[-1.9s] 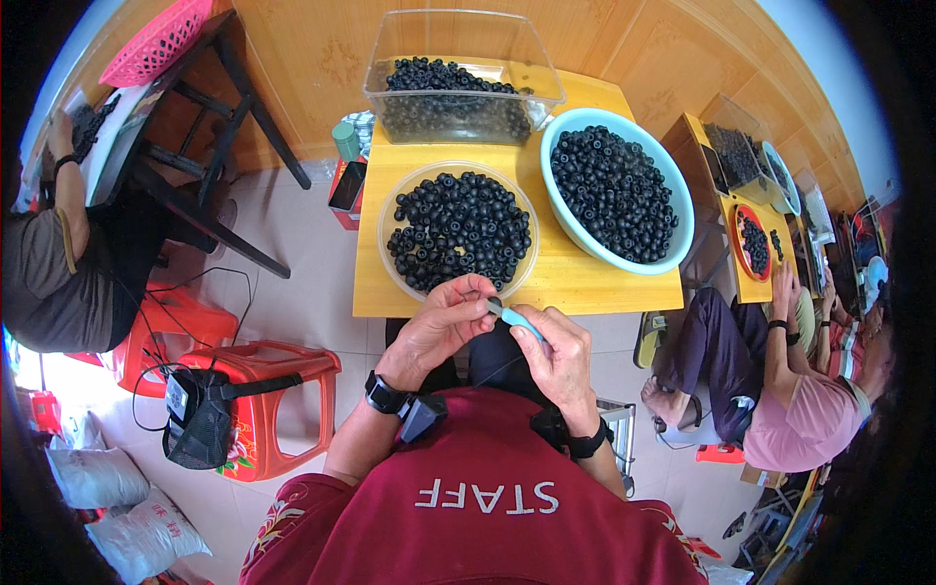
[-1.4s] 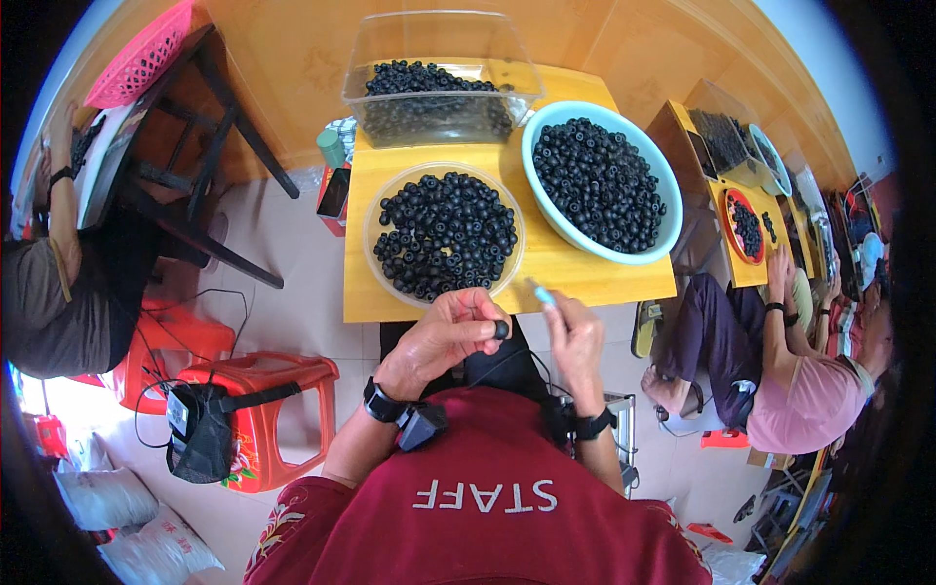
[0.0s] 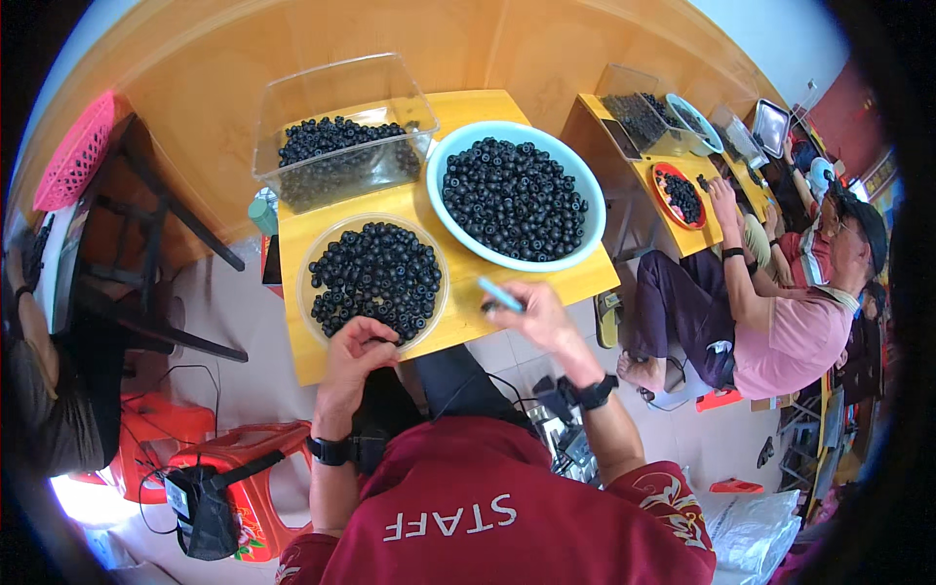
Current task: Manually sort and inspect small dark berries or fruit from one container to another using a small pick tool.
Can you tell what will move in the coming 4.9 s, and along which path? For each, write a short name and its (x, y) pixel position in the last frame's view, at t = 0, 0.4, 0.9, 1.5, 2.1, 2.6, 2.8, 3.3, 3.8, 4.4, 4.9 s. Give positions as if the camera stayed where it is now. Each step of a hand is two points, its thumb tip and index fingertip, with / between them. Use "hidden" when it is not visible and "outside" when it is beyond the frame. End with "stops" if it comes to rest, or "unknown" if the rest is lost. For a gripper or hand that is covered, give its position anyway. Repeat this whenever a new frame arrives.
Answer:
small knife with light blue handle: (499, 294) (542, 264) (485, 327) (478, 334) (454, 348) (449, 354) (451, 354) (453, 354) (503, 318) (457, 351) (436, 355)
small black berry-like bead: hidden hidden hidden hidden (417, 340) (419, 341) (420, 342) (423, 342) (437, 372) (436, 366) (423, 365)
left hand: (393, 348)/(384, 332) (370, 335)/(365, 330) (363, 320)/(360, 307) (387, 317)/(384, 306) (411, 344)/(414, 326) (409, 344)/(413, 328) (410, 345)/(411, 331) (414, 346)/(410, 337) (428, 374)/(423, 365) (430, 374)/(423, 363) (414, 368)/(406, 356)
right hand: (489, 318)/(485, 305) (526, 269)/(532, 249) (474, 335)/(470, 329) (466, 341)/(462, 336) (451, 355)/(448, 344) (450, 361)/(448, 349) (449, 362)/(450, 350) (453, 362)/(453, 351) (499, 326)/(503, 321) (435, 372)/(436, 363) (421, 377)/(419, 360)

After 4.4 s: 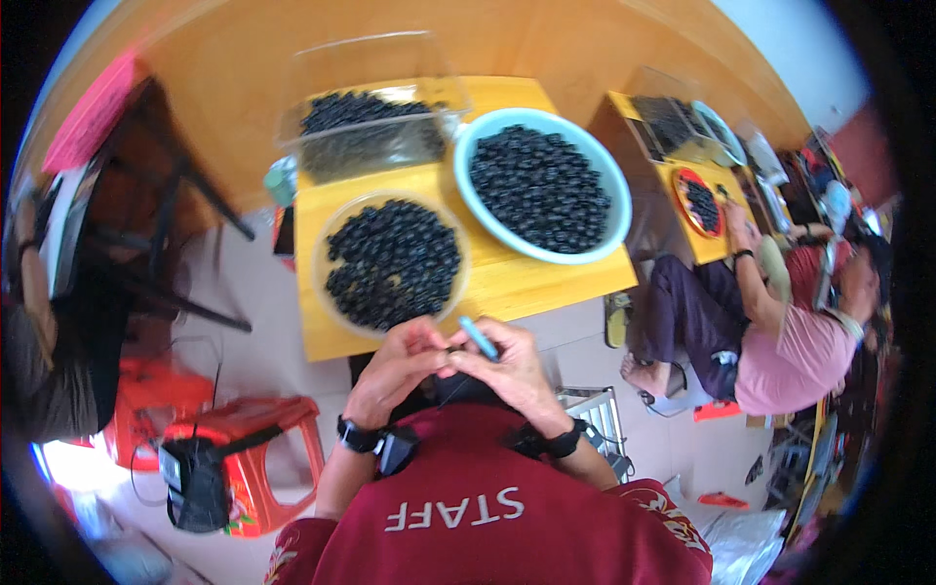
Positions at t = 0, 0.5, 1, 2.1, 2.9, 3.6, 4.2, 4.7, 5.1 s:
small knife with light blue handle: (475, 336) (454, 339) (589, 194) (491, 318) (493, 318) (462, 333) (454, 336) (485, 295) (472, 337)
small black berry-like bead: hidden hidden hidden hidden (404, 296) (421, 310) (424, 321) (433, 342) (434, 328)
left hand: (446, 358)/(439, 346) (429, 351)/(421, 338) (364, 295)/(358, 277) (386, 299)/(389, 293) (396, 301)/(401, 280) (412, 315)/(417, 296) (415, 324)/(423, 304) (422, 337)/(424, 326) (425, 328)/(429, 319)
right hand: (451, 357)/(453, 348) (437, 360)/(436, 343) (572, 206)/(584, 179) (487, 323)/(485, 313) (485, 325)/(483, 316) (460, 337)/(457, 324) (455, 341)/(452, 329) (489, 314)/(488, 303) (474, 342)/(472, 328)

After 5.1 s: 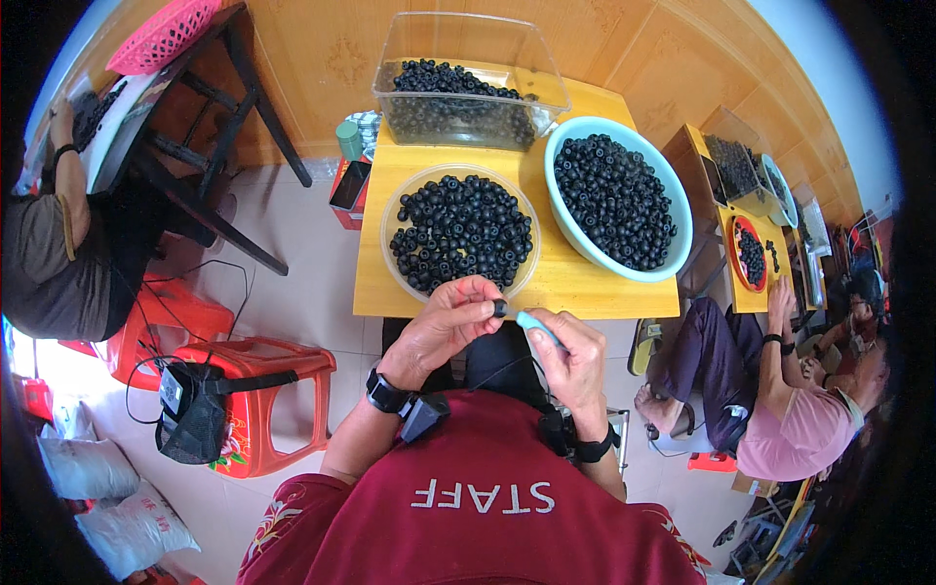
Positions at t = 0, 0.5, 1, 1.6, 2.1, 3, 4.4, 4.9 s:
small knife with light blue handle: (532, 325) (528, 326) (555, 319) (534, 329) (531, 331) (627, 262) (511, 321) (514, 318)
small black berry-like bead: (499, 307) (502, 308) (507, 316) (507, 345) (509, 343) hidden hidden hidden
left hand: (490, 305)/(495, 297) (492, 306)/(497, 297) (499, 317)/(502, 305) (505, 341)/(507, 318) (505, 339)/(508, 319) (455, 263)/(453, 252) (476, 299)/(479, 285) (479, 299)/(481, 288)
right hand: (534, 330)/(535, 316) (528, 335)/(532, 321) (541, 326)/(547, 309) (511, 347)/(509, 336) (511, 351)/(511, 338) (610, 263)/(613, 251) (505, 327)/(511, 318) (511, 325)/(515, 317)

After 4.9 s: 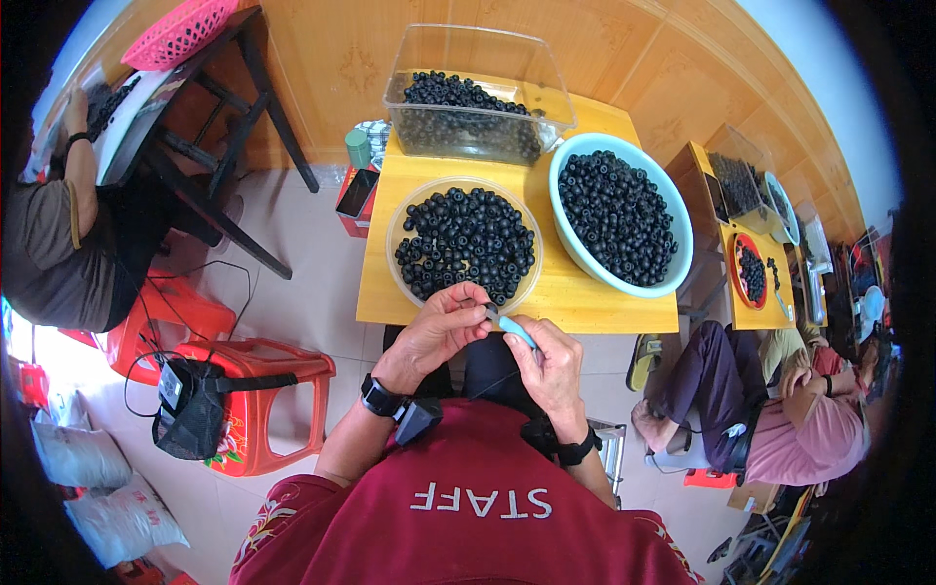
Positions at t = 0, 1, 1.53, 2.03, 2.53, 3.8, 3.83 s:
small knife with light blue handle: (513, 329) (530, 339) (525, 340) (524, 339) (561, 330) (668, 243) (663, 244)
small black berry-like bead: (490, 310) (497, 320) (500, 320) (500, 321) (511, 333) hidden hidden
left hand: (480, 309)/(483, 298) (487, 319)/(494, 307) (490, 318)/(497, 307) (489, 318)/(496, 310) (502, 330)/(505, 319) (451, 300)/(447, 293) (440, 292)/(437, 286)
right hand: (510, 336)/(514, 328) (526, 346)/(530, 335) (523, 348)/(527, 336) (523, 347)/(527, 333) (548, 338)/(554, 323) (642, 248)/(654, 227) (641, 251)/(653, 229)

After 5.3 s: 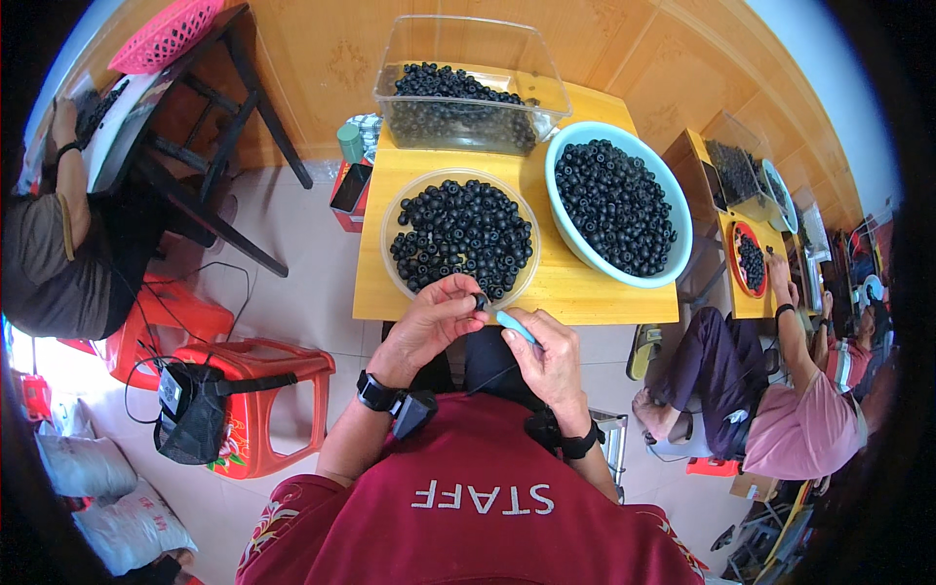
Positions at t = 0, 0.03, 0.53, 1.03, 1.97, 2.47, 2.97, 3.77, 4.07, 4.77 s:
small knife with light blue handle: (512, 325) (510, 325) (507, 325) (510, 323) (519, 318) (522, 333) (516, 334) (563, 311) (523, 329) (562, 313)
small black berry-like bead: (480, 301) (480, 302) (482, 303) (487, 305) (492, 333) (492, 315) (492, 314) (503, 325) (503, 339) (537, 316)
left hand: (468, 300)/(473, 287) (468, 301)/(474, 288) (470, 302)/(475, 289) (474, 302)/(480, 294) (488, 331)/(490, 311) (481, 312)/(487, 301) (480, 310)/(486, 301) (496, 322)/(500, 314) (498, 330)/(499, 310) (496, 324)/(495, 317)
right hand: (509, 332)/(509, 317) (507, 333)/(507, 318) (505, 335)/(508, 315) (510, 330)/(514, 313) (501, 333)/(495, 327) (518, 340)/(521, 327) (514, 344)/(523, 329) (560, 319)/(563, 308) (504, 344)/(502, 332) (543, 322)/(543, 314)

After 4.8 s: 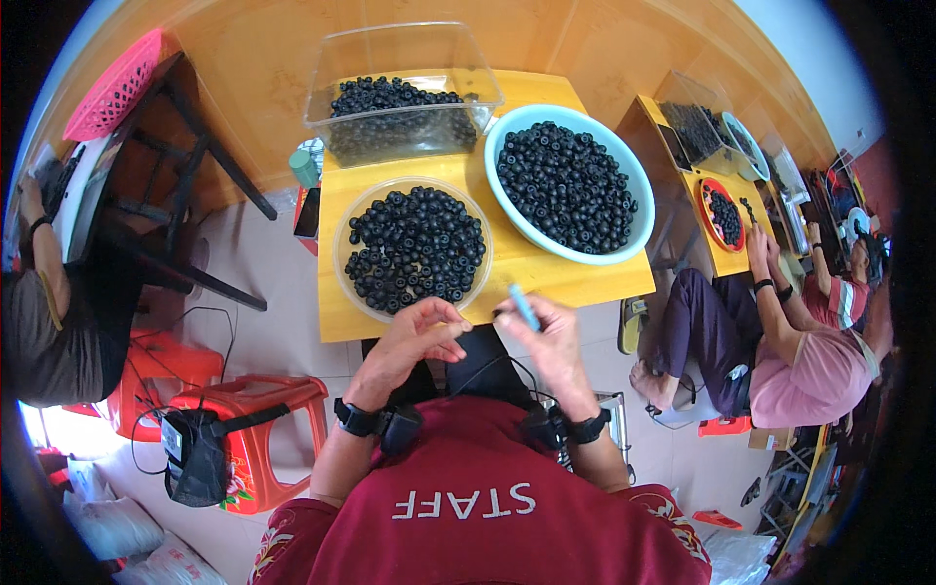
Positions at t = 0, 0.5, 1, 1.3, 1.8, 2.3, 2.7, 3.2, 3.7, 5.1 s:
small knife with light blue handle: (522, 306) (602, 234) (560, 297) (534, 302) (485, 327) (488, 327) (509, 317) (522, 319) (505, 317) (575, 193)
small black berry-like bead: hidden hidden hidden hidden (455, 309) (458, 313) (474, 318) (474, 319) (476, 339) hidden
left hand: (457, 327)/(457, 320) (383, 288)/(384, 281) (425, 306)/(422, 292) (429, 294)/(424, 282) (447, 312)/(455, 296) (451, 317)/(451, 303) (465, 323)/(465, 312) (465, 322)/(466, 306) (472, 339)/(469, 318) (393, 296)/(393, 286)
right hand: (504, 318)/(504, 310) (591, 238)/(597, 225) (550, 300)/(554, 290) (524, 308)/(527, 296) (484, 335)/(485, 321) (486, 336)/(489, 322) (511, 325)/(515, 314) (508, 328)/(513, 312) (481, 340)/(481, 327) (557, 204)/(558, 188)

